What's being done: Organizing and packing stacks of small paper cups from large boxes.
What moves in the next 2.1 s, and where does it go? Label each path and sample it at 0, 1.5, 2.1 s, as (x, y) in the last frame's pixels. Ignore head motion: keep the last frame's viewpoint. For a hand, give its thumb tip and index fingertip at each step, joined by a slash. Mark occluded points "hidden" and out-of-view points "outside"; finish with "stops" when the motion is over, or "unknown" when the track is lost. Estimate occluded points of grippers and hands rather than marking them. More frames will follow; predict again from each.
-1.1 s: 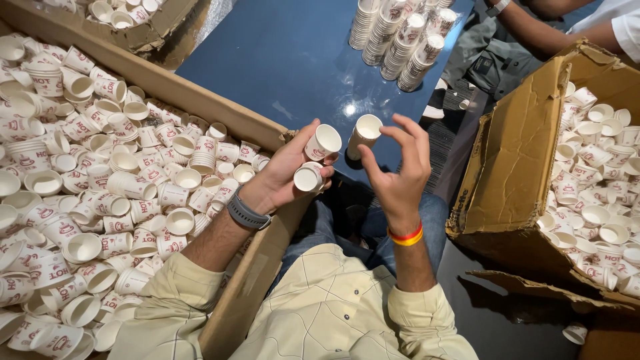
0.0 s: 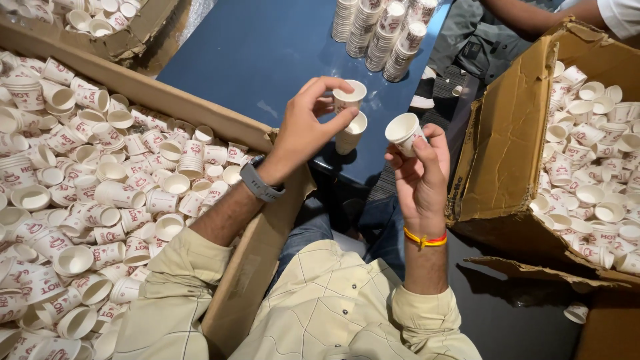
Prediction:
white paper cup with red print: (405, 134) (354, 118) (359, 128)
left hand: (351, 110)/(350, 84) (358, 151)/(353, 114) (355, 146)/(352, 116)
right hand: (419, 141)/(423, 129) (368, 127)/(374, 112) (347, 138)/(359, 120)

